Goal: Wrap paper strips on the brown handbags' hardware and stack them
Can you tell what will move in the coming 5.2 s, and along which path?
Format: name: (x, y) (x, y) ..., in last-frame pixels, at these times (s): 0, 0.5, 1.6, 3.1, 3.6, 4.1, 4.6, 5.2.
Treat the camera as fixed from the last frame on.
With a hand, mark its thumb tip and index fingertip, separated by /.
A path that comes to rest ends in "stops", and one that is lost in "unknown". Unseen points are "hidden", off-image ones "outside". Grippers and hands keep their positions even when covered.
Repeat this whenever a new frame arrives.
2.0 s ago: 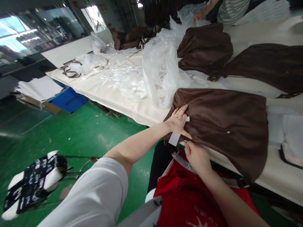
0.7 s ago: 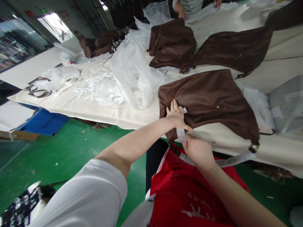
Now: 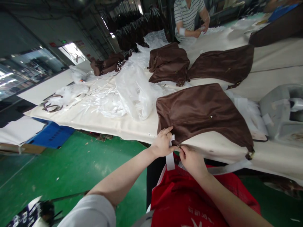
brown leather handbag: (200, 112) (199, 113) (199, 113) (198, 114) (199, 114) (200, 112) (197, 113) (193, 116)
white paper strip: (170, 160) (172, 160) (178, 161) (172, 163) (169, 159) (171, 151) (169, 154) (146, 191)
left hand: (177, 149)/(174, 138) (175, 145)/(175, 139) (175, 145)/(175, 141) (174, 144)/(174, 142) (184, 143)/(182, 140) (180, 135)/(179, 136) (176, 137)/(174, 140) (152, 166)/(149, 168)
right hand: (182, 150)/(181, 149) (182, 149)/(181, 149) (183, 148)/(181, 148) (181, 146)/(180, 145) (182, 149)/(182, 148) (180, 149)/(176, 146) (173, 159)/(172, 161) (163, 176)/(165, 180)

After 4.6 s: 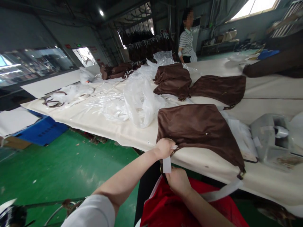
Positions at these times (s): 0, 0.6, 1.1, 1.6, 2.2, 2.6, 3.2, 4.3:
brown leather handbag: (196, 128) (193, 130) (183, 131) (183, 130) (190, 130) (190, 129) (195, 128) (197, 129)
white paper strip: (167, 164) (139, 201) (132, 206) (132, 203) (138, 198) (139, 203) (149, 195) (154, 186)
left hand: (175, 148)/(172, 151) (149, 175)/(145, 176) (148, 185)/(145, 184) (148, 193)/(147, 193) (151, 184)/(150, 190) (152, 179)/(146, 192) (157, 172)/(156, 183) (161, 165)/(162, 170)
right hand: (170, 170)/(168, 172) (160, 185)/(160, 191) (161, 169)/(161, 172) (160, 168)/(163, 166) (155, 179)/(157, 178) (155, 172)/(157, 177) (160, 168)/(163, 173) (162, 166)/(162, 168)

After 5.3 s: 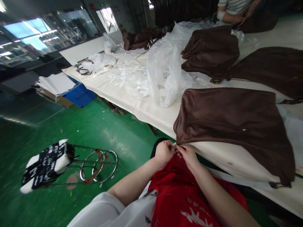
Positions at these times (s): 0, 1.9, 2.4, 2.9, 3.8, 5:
brown leather handbag: (232, 120) hidden (224, 122) (232, 121) (227, 120) (231, 122)
white paper strip: (173, 149) hidden (177, 151) (173, 153) (162, 169) (153, 158)
right hand: (176, 146)/(176, 149) outside unknown

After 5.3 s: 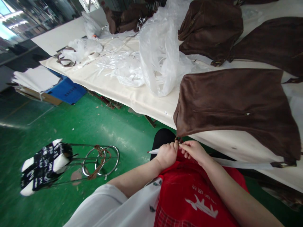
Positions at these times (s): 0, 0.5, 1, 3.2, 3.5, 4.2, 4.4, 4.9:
brown leather handbag: (236, 106) (236, 105) (235, 105) (209, 98) (218, 96) (204, 103) stops
white paper strip: (156, 151) (177, 144) (166, 160) hidden hidden hidden hidden hidden
left hand: (175, 150)/(178, 143) (177, 142)/(176, 146) (177, 144)/(176, 148) (272, 140)/(257, 112) (219, 116)/(220, 104) (196, 125)/(199, 121) (198, 129)/(203, 124) (203, 133)/(208, 132)

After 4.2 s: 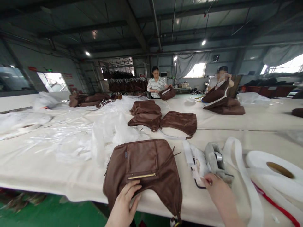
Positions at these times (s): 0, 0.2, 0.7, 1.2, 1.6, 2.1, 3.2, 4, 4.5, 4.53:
brown leather handbag: (143, 169) (143, 169) (143, 169) (143, 169) (143, 169) (143, 169) (143, 169) (137, 173) stops
white paper strip: hidden hidden (197, 171) (197, 172) (192, 173) (187, 171) (133, 221) (122, 226) outside outside
left hand: (139, 197)/(141, 190) (139, 202)/(143, 193) (143, 205)/(148, 202) (143, 212)/(148, 209) (168, 204)/(173, 199) (189, 181)/(187, 169) (135, 207)/(136, 216) (129, 209)/(125, 220) outside outside
right hand: (205, 179)/(205, 183) (208, 177)/(208, 178) (202, 177)/(206, 183) (202, 177)/(209, 182) (200, 184)/(200, 181) (207, 185)/(205, 184) (145, 219)/(147, 226) (146, 215)/(148, 218) (150, 191)/(151, 189) (149, 191)/(151, 189)

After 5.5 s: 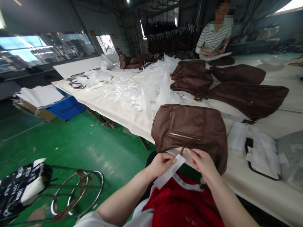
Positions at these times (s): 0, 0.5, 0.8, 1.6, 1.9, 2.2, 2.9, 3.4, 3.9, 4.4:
brown leather handbag: (189, 131) (192, 131) (192, 131) (197, 132) (197, 132) (195, 132) (193, 131) (193, 131) stops
white paper strip: (169, 172) (168, 169) (169, 163) (175, 155) (176, 161) (178, 169) (181, 160) stops
left hand: (178, 161)/(177, 165) (180, 157)/(177, 163) (184, 153)/(179, 159) (188, 146)/(185, 151) (191, 150)/(187, 154) (192, 155)/(188, 158) (193, 147)/(192, 152) (198, 147)/(192, 151) (195, 143)/(193, 147) (192, 143)/(192, 146)
right hand: (188, 149)/(186, 154) (195, 152)/(188, 146) (197, 154)/(188, 146) (199, 157)/(201, 149) (201, 156)/(201, 151) (205, 150)/(200, 145) (203, 152)/(196, 146) (203, 151)/(200, 146) (201, 149)/(196, 146) (194, 144)/(193, 149)

